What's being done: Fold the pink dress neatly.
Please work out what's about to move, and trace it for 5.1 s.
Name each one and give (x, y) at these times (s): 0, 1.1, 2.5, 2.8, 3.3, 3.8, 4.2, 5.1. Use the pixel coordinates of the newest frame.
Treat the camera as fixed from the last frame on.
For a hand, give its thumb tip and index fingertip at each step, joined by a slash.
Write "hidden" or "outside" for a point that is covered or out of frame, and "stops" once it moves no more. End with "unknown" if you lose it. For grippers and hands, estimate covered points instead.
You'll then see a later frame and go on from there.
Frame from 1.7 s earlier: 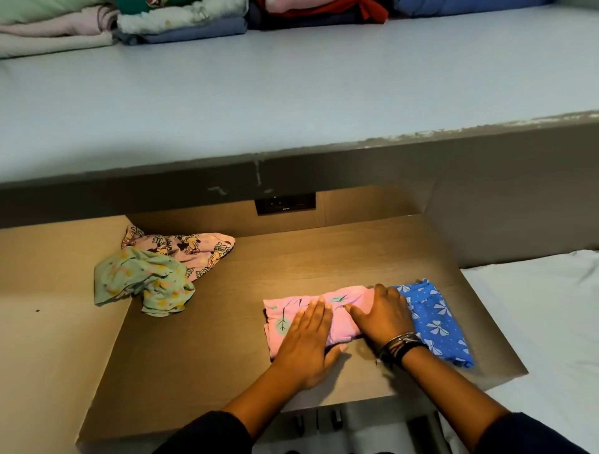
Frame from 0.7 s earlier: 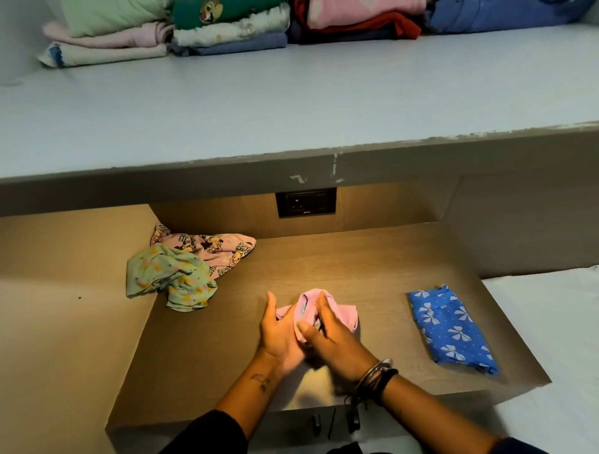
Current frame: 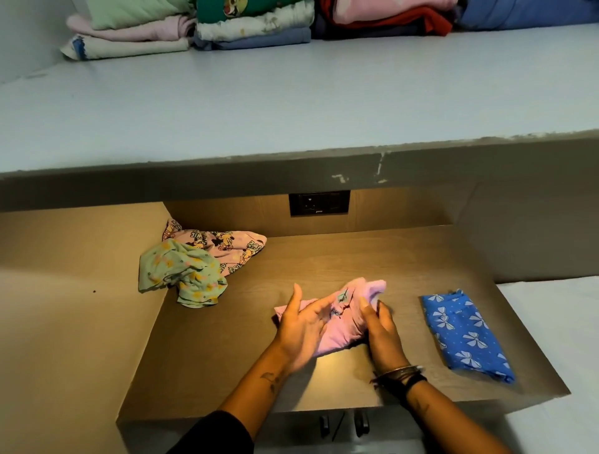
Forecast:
pink leaf-print dress: (341, 320) (336, 335) (340, 322) (340, 328) (332, 318) (343, 328) (373, 321) (441, 330)
left hand: (298, 287)/(337, 299) (350, 321)/(337, 315) (340, 339)/(342, 331) (326, 308)/(326, 321) (321, 314)/(314, 319) (323, 309)/(313, 317) (357, 299)/(355, 305) (451, 331)/(441, 332)
right hand: (360, 302)/(363, 295) (360, 316)/(364, 318) (344, 323)/(333, 313) (340, 309)/(344, 301) (336, 333)/(331, 305) (341, 324)/(360, 316) (377, 311)/(383, 308) (465, 310)/(464, 309)

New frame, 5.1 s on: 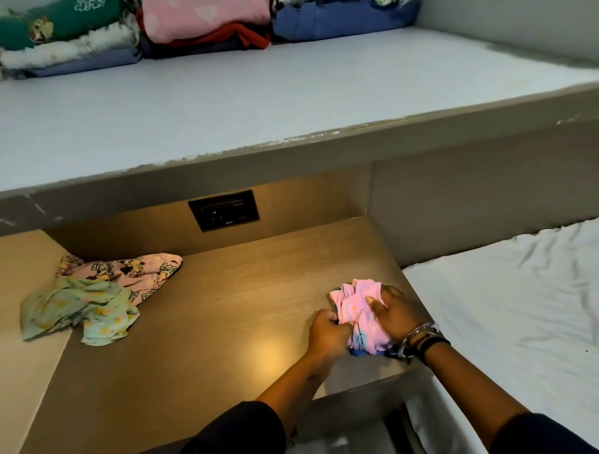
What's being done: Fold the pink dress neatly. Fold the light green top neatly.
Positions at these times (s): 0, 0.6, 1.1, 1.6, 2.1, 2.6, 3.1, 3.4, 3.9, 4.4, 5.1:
light green star-print top: (82, 308) (82, 308) (88, 299) (97, 303) (194, 313) (196, 265) (202, 247) (189, 230) (230, 343) (233, 331) (242, 326)
left hand: (355, 317)/(348, 319) (243, 313)/(241, 311) (78, 302)/(46, 275) (94, 279)/(109, 279) (179, 289)/(176, 271) (127, 259)/(143, 244) (105, 224)/(116, 223) (94, 233)/(106, 253) (138, 391)/(147, 387) (165, 299)/(171, 303) (194, 363)/(192, 326)
right hand: (369, 295)/(374, 293) (279, 294)/(291, 271) (109, 300)/(115, 270) (112, 294)/(111, 286) (204, 260)/(206, 271) (245, 194)/(253, 215) (296, 174)/(296, 174) (298, 183)/(306, 179) (301, 332)/(309, 343) (299, 284)/(309, 298) (265, 346)/(278, 308)

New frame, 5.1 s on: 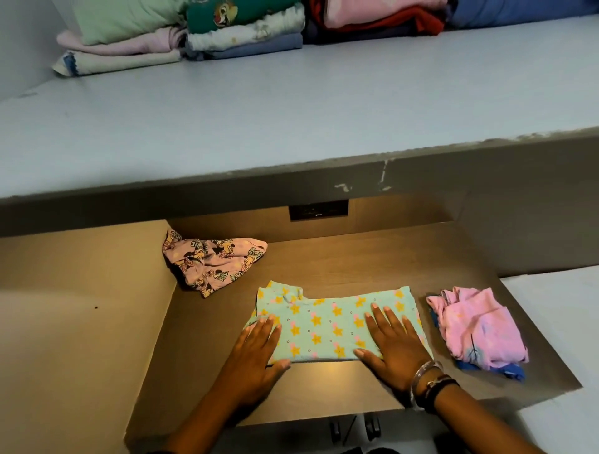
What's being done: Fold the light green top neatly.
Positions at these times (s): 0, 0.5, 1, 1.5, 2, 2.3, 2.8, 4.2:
light green star-print top: (335, 326) (328, 331) (332, 328) (348, 336) (366, 341) (371, 345) (373, 338) (370, 339)
left hand: (288, 357)/(280, 319) (256, 339)/(246, 327) (262, 319)/(256, 319) (288, 293)/(283, 291) (404, 306)/(393, 300) (326, 287)/(325, 283) (336, 320)/(334, 336) (365, 309)/(355, 323)
right hand: (358, 348)/(366, 310) (339, 359)/(343, 316) (247, 406)/(259, 380) (286, 333)/(297, 333) (383, 358)/(387, 359) (407, 351)/(420, 352) (345, 379)/(353, 344) (370, 336)/(378, 337)

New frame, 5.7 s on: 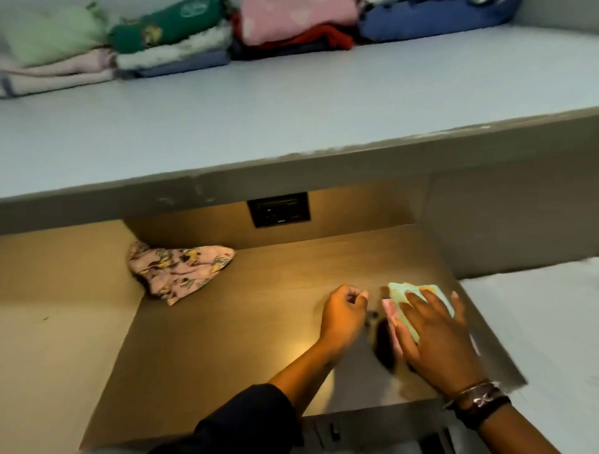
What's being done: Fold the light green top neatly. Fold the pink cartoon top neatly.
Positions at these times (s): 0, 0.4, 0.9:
light green star-print top: (418, 301) (411, 314) hidden
left hand: (364, 295)/(365, 300) (194, 292)/(190, 288) (156, 285)/(163, 284)
right hand: (398, 325)/(395, 307) (250, 307)/(256, 293) (159, 304)/(171, 299)

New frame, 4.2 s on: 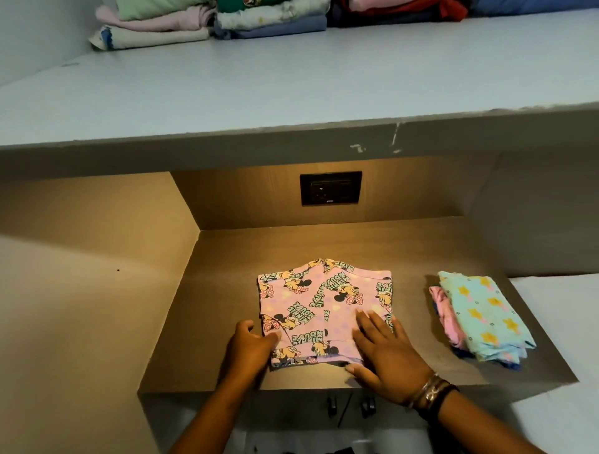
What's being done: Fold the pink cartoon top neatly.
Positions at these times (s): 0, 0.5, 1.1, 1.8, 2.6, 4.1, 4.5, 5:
pink cartoon-print garment: (325, 313) (332, 312) (355, 306) (367, 318) (357, 331) (348, 334) (369, 331) (480, 300)
left hand: (279, 333)/(262, 329) (272, 292)/(268, 309) (336, 259)/(334, 262) (346, 361)/(359, 337) (341, 337)/(336, 352) (328, 323)/(321, 315) (351, 311)/(354, 296) (471, 295)/(471, 295)
right hand: (345, 363)/(348, 323) (269, 358)/(282, 350) (340, 329)/(346, 340) (389, 356)/(401, 330) (392, 358)/(383, 350) (350, 336)/(349, 309) (364, 333)/(363, 314) (474, 284)/(478, 274)

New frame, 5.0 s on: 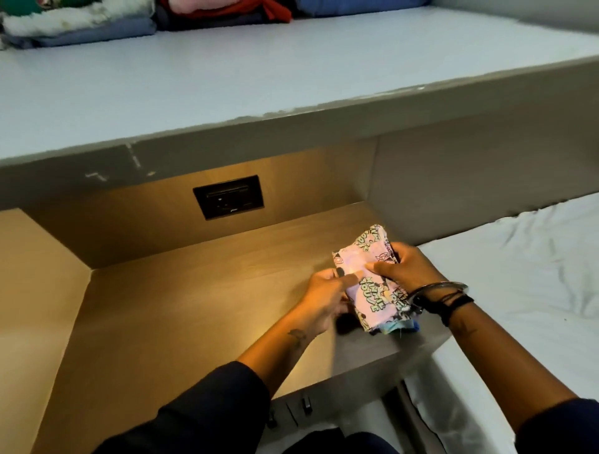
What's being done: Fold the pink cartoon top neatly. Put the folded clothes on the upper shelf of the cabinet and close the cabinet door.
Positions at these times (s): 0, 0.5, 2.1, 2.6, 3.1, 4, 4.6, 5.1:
light green star-print top: (398, 327) (398, 327) outside outside outside outside outside hidden
pink cartoon-print garment: (373, 279) (374, 291) outside outside outside outside outside hidden
blue floral garment: (412, 329) (412, 329) outside (462, 8) (469, 17) hidden hidden hidden
left hand: (363, 277)/(364, 277) (374, 270)/(375, 284) outside unknown
right hand: (366, 266)/(370, 255) (372, 278)/(369, 286) outside unknown

